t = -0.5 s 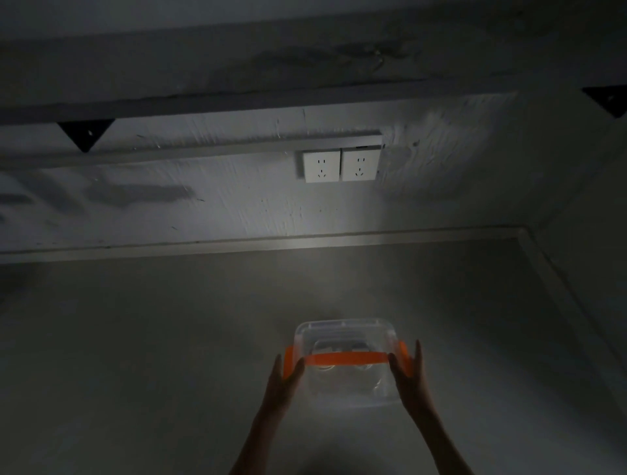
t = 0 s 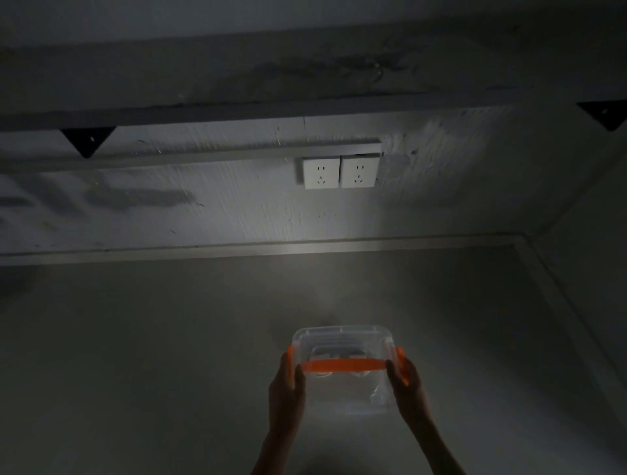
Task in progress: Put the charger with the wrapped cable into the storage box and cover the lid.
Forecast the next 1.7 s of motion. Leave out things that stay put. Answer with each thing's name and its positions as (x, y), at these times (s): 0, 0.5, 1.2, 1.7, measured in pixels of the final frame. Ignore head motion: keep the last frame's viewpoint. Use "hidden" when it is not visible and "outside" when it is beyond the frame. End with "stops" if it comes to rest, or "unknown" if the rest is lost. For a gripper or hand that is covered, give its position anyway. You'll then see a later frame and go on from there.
clear storage box with orange handle: (344, 369) (344, 369) (341, 340) (340, 333)

